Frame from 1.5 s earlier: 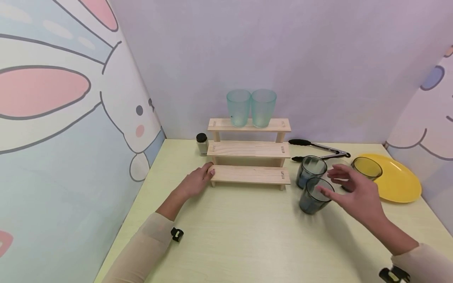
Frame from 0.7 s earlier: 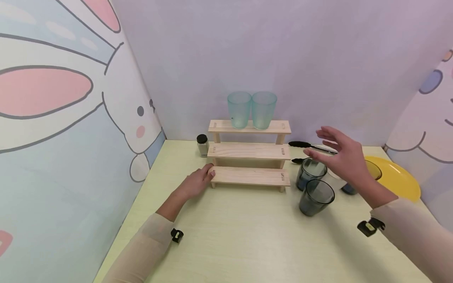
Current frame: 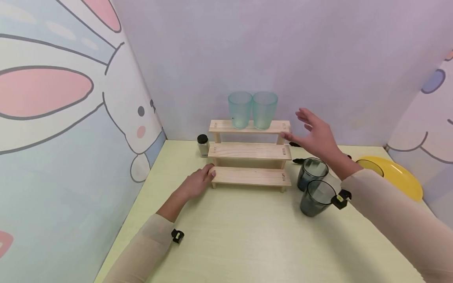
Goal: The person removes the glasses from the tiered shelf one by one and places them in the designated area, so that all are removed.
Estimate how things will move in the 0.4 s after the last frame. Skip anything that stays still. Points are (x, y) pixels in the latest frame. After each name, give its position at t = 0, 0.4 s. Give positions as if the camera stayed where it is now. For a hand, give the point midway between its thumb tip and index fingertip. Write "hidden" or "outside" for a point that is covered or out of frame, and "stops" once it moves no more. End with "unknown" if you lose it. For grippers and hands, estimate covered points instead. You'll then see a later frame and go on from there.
right hand: (293, 120) (283, 111)

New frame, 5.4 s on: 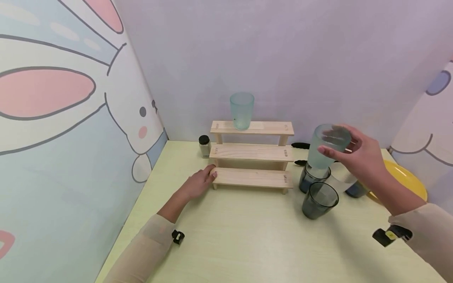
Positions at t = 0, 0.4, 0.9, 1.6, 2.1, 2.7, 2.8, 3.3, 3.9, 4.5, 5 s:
frosted teal glass: (327, 146) (337, 158) (349, 168) (364, 176) (364, 184) (363, 191) (363, 193) (358, 197) (352, 202) (352, 203) (344, 204)
right hand: (331, 138) (341, 151) (351, 160) (363, 169) (364, 178) (361, 191) (360, 192) (357, 195) (350, 198) (351, 199) (358, 195)

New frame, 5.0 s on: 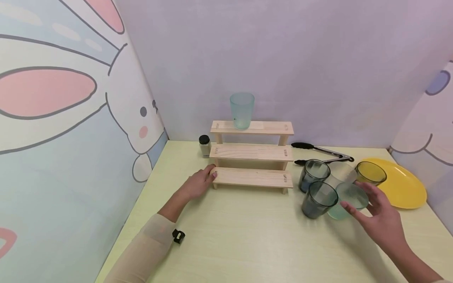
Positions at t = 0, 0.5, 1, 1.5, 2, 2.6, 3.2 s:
right hand: (357, 195) (362, 180) (351, 157) (328, 138) (307, 125) (280, 117) (259, 110)

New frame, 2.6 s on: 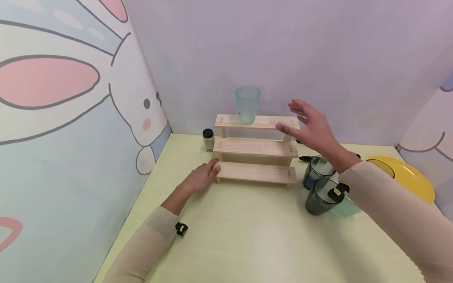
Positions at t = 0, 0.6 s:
right hand: (287, 112) (265, 104)

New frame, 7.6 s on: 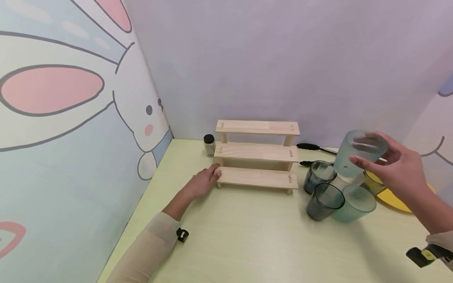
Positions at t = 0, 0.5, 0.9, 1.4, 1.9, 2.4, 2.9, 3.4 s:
frosted teal glass: (358, 154) (376, 162) (390, 170) (397, 179) (401, 184) (400, 190) (395, 197) (388, 206)
right hand: (362, 150) (379, 158) (394, 162) (400, 171) (406, 177) (404, 184) (397, 195) (389, 203)

